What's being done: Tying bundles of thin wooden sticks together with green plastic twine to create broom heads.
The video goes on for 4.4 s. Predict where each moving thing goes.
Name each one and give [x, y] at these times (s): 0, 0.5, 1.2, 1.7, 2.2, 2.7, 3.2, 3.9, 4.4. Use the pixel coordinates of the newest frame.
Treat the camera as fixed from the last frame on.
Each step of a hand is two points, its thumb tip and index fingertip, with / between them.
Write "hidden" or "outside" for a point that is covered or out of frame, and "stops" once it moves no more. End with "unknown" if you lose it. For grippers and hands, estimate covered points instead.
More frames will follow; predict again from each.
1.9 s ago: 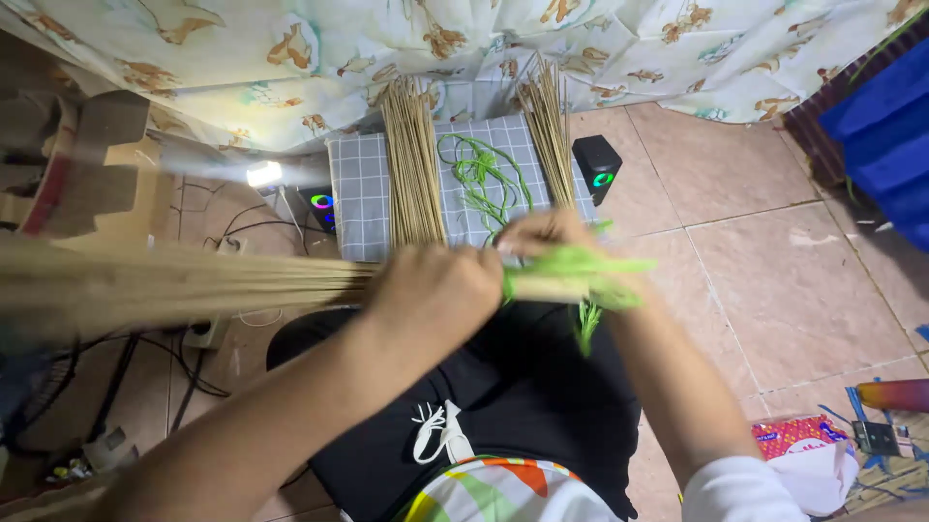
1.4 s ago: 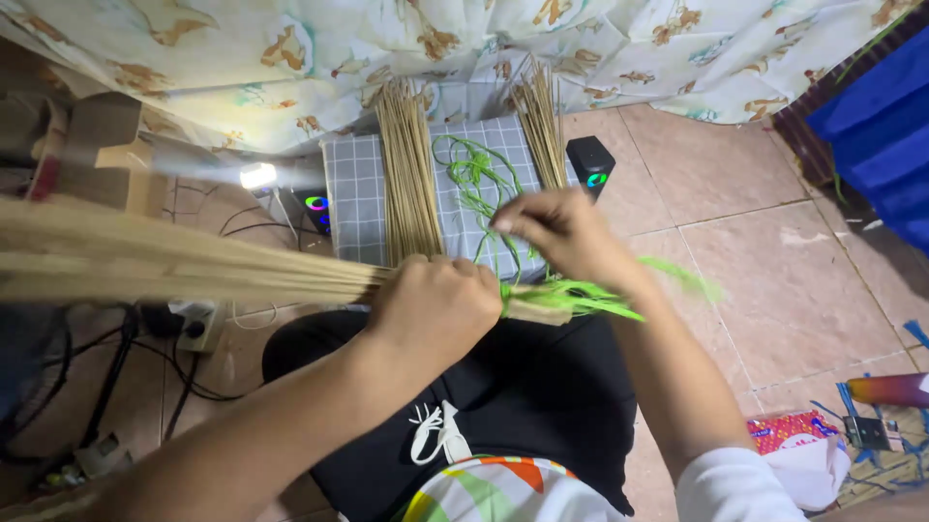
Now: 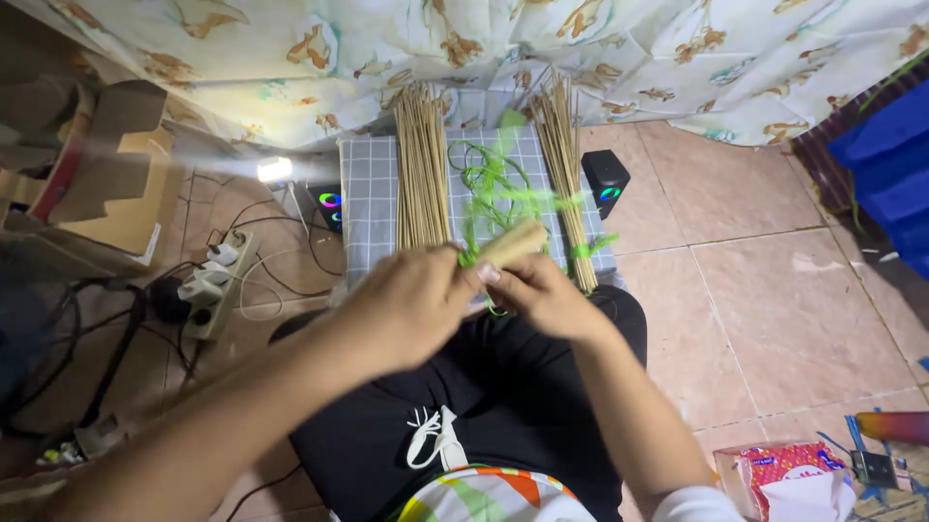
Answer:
bundle of thin wooden sticks: [298, 355] [446, 353] [439, 344] [431, 330] [432, 332] [433, 338] [430, 336] [431, 332] [428, 318]
green plastic twine piece: [479, 249] [483, 235] [469, 239] [472, 240] [483, 251] [476, 229] [473, 223] [470, 220] [462, 222]
left hand: [486, 271]/[453, 289] [489, 230]/[494, 228] [472, 235]/[471, 236] [458, 244]/[473, 210] [463, 223]/[460, 244] [476, 242]/[475, 235] [460, 237]/[466, 228] [464, 226]/[471, 240] [463, 222]/[464, 222]
right hand: [492, 278]/[490, 299] [504, 243]/[508, 265] [531, 228]/[485, 228] [469, 245]/[461, 242] [461, 255]/[461, 247] [489, 223]/[488, 228] [478, 243]/[501, 189] [462, 241]/[465, 225] [477, 231]/[484, 254]

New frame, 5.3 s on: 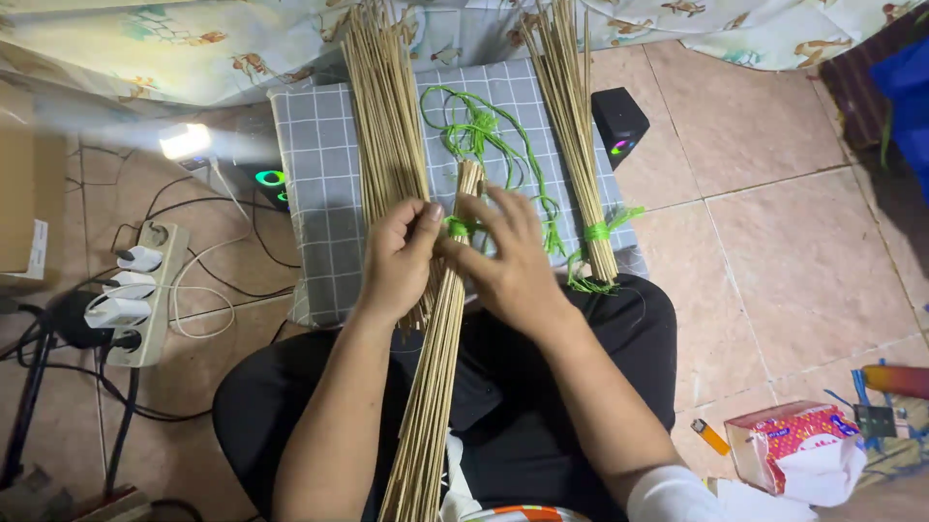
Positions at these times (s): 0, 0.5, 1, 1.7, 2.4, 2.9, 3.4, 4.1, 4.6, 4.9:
bundle of thin wooden sticks: [437, 362] [556, 241] [561, 144] [550, 158] stops
bundle of thin wooden sticks: [382, 162] [382, 162] [382, 162] [382, 162] [375, 175] [374, 180] [367, 179] [359, 170] [371, 180] [370, 181]
green plastic twine piece: [459, 228] [694, 252] [614, 241] [568, 233] stops
left hand: [436, 208]/[445, 224] [273, 183]/[279, 179] [394, 207]/[397, 202] [358, 219]/[339, 208] [401, 239]/[376, 211] [391, 237]/[363, 205] [393, 240]/[363, 203] [379, 253]/[339, 198] [391, 241]/[348, 202] [392, 250]/[358, 199]
right hand: [454, 243]/[449, 239] [674, 275]/[686, 253] [587, 265]/[610, 233] [471, 252]/[485, 218] [421, 279]/[440, 226] [424, 275]/[427, 221] [417, 276]/[414, 227] [422, 274]/[407, 249] [413, 266]/[413, 236] [414, 269]/[414, 231]

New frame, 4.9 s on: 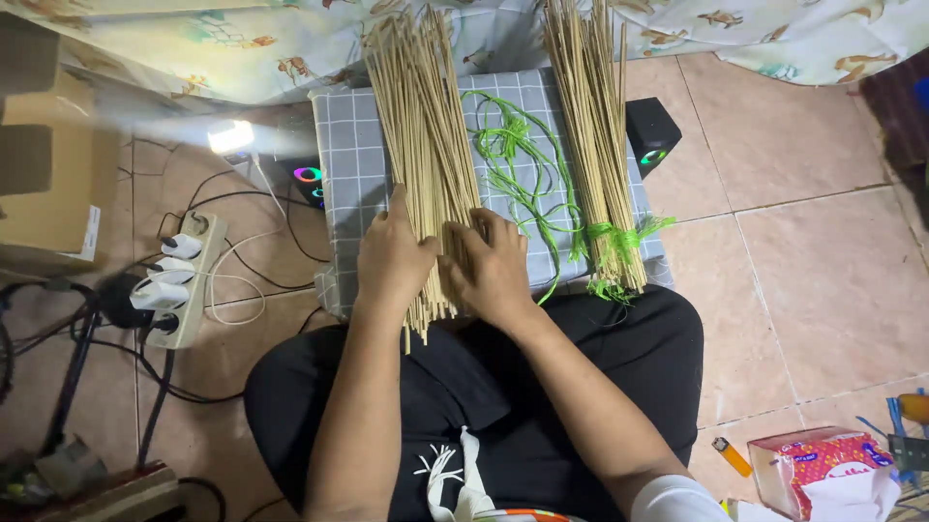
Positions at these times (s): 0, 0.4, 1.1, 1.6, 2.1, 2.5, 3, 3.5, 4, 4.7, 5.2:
bundle of thin wooden sticks: [412, 174] [408, 170] [408, 165] [404, 152] [368, 207] [526, 174] [476, 141] [480, 132] [444, 141] [457, 155] [403, 160]
small bunch of loose wooden sticks: [456, 167] [453, 169] [457, 166] [451, 186] stops
left hand: [428, 242]/[398, 191] [431, 241]/[399, 190] [429, 244]/[402, 181] [413, 229]/[384, 170] [407, 246]/[405, 247] [487, 305]/[483, 277] [464, 228]/[452, 212] [468, 232]/[443, 199] [470, 222]/[451, 206] [467, 206]/[450, 209] [433, 195]/[430, 185]
right hand: [448, 263]/[451, 226] [455, 264]/[452, 225] [456, 266]/[447, 239] [455, 269]/[449, 239] [456, 267]/[451, 239] [463, 250]/[478, 192] [405, 212]/[390, 173] [415, 193]/[422, 166] [382, 203]/[393, 165] [383, 215]/[399, 180] [562, 304]/[548, 275]

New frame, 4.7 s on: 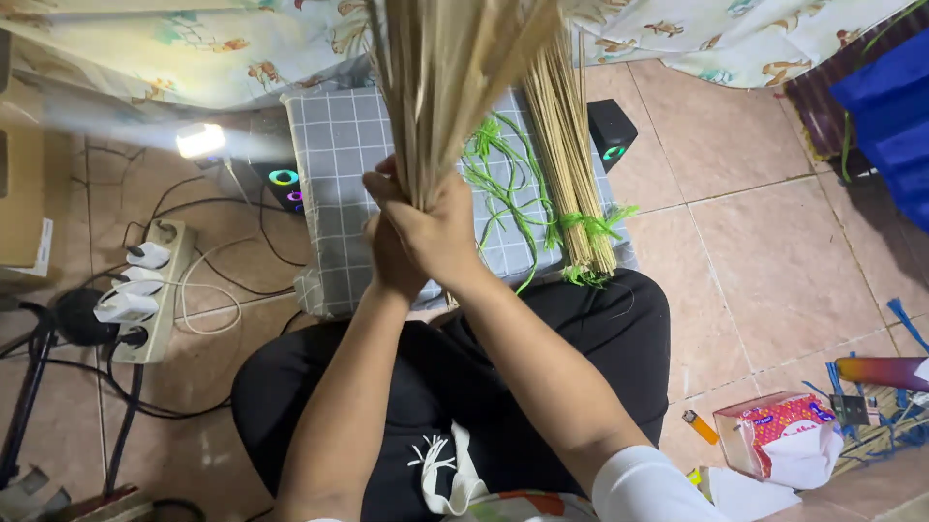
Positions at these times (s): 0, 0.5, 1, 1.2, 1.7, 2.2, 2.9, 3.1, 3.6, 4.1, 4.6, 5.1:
bundle of thin wooden sticks: [431, 138] [379, 146] [320, 143] [315, 139] [337, 135] [474, 131] [313, 131] [328, 132] [348, 127] [319, 140] [334, 137] [367, 142]
green plastic twine piece: [505, 196] [505, 196] [505, 196] [505, 196] [505, 196] [539, 214] [552, 147] [560, 187] [574, 183] [594, 241] [465, 195] [457, 212]
left hand: [440, 191]/[424, 195] [409, 179]/[406, 169] [415, 175]/[416, 182] [413, 179]/[411, 191] [406, 172]/[393, 183] [503, 228]/[495, 191] [382, 163]/[385, 167] [388, 163]/[391, 169] [394, 165]/[392, 173] [387, 166]/[384, 157] [418, 180]/[412, 177] [435, 180]/[441, 195]
right hand: [366, 192]/[381, 158] [533, 280]/[519, 253] [430, 298]/[449, 196] [401, 274]/[438, 199] [538, 297]/[509, 276] [564, 221]/[557, 215] [676, 149]/[663, 128] [708, 212]/[699, 221] [763, 184]/[738, 205] [662, 187]/[675, 160] [505, 211]/[478, 203] [488, 236]/[472, 203]

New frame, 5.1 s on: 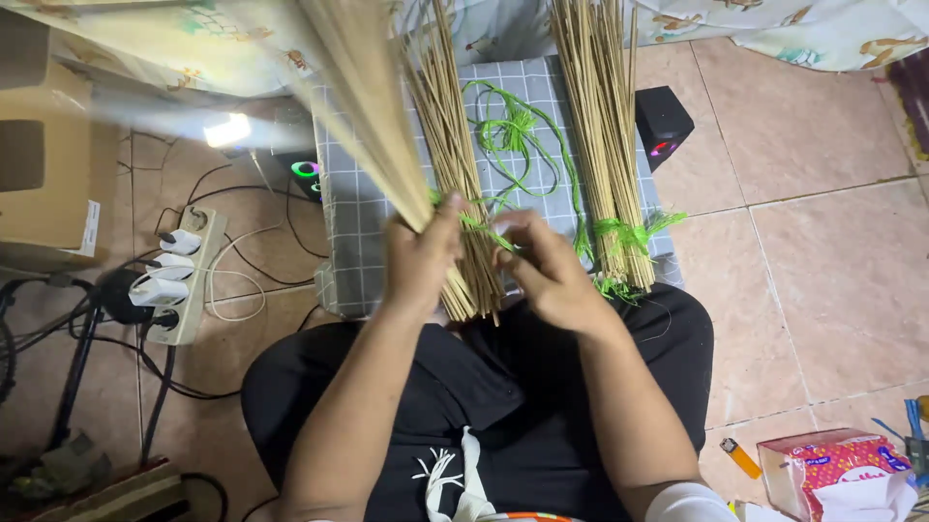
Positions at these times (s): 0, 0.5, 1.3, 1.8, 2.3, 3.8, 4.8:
bundle of thin wooden sticks: [385, 152] [313, 146] [339, 160] [328, 162] [270, 202] [218, 400] [249, 388]
green plastic twine piece: [479, 226] [475, 209] [476, 233] [480, 213] hidden [553, 274] [597, 364]
left hand: [454, 195]/[461, 210] [391, 174]/[412, 191] [423, 185]/[446, 206] [438, 203]/[451, 234] [488, 292]/[506, 242] [446, 394]/[427, 368] [496, 404]/[469, 369]
right hand: [508, 258]/[492, 222] [546, 245]/[536, 207] [459, 283]/[457, 237] [448, 283]/[464, 245] [500, 305]/[511, 280] [551, 313]/[549, 270] [531, 387]/[524, 375]

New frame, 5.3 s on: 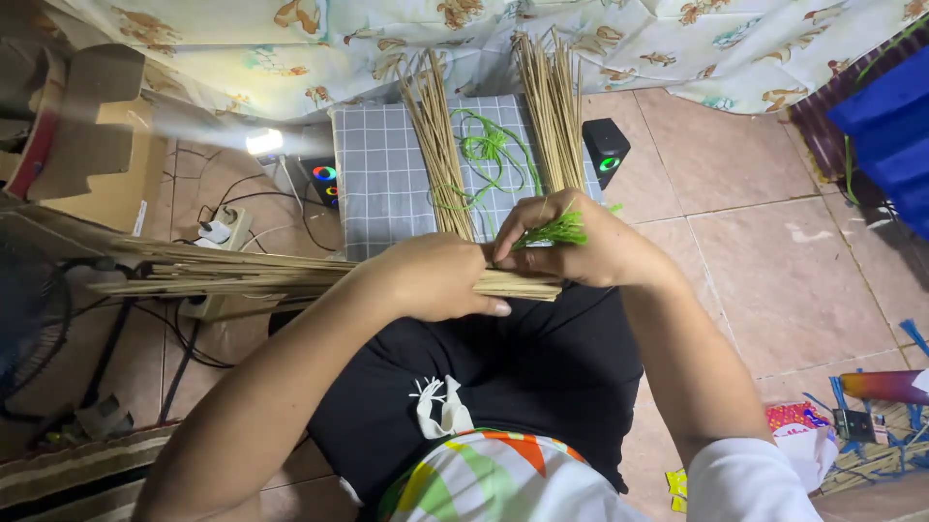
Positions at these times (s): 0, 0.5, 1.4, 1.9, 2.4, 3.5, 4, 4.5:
bundle of thin wooden sticks: [312, 276] [325, 259] [248, 239] [266, 245] [287, 248] [276, 268] [295, 281] [308, 259]
green plastic twine piece: [544, 232] [500, 232] [497, 213] [507, 240] [522, 242] [493, 245] [512, 250] [523, 293]
left hand: [499, 306]/[465, 287] [472, 250]/[449, 257] [438, 213]/[436, 233] [465, 231]/[458, 240] [473, 228]/[472, 243] [448, 233]/[448, 245] [465, 240]/[463, 247] [488, 276]/[487, 275]
right hand: [507, 266]/[502, 259] [525, 249]/[490, 234] [500, 297]/[499, 302] [497, 311]/[493, 312] [507, 303]/[505, 301] [496, 312]/[496, 315] [500, 283]/[502, 298] [528, 233]/[530, 241]

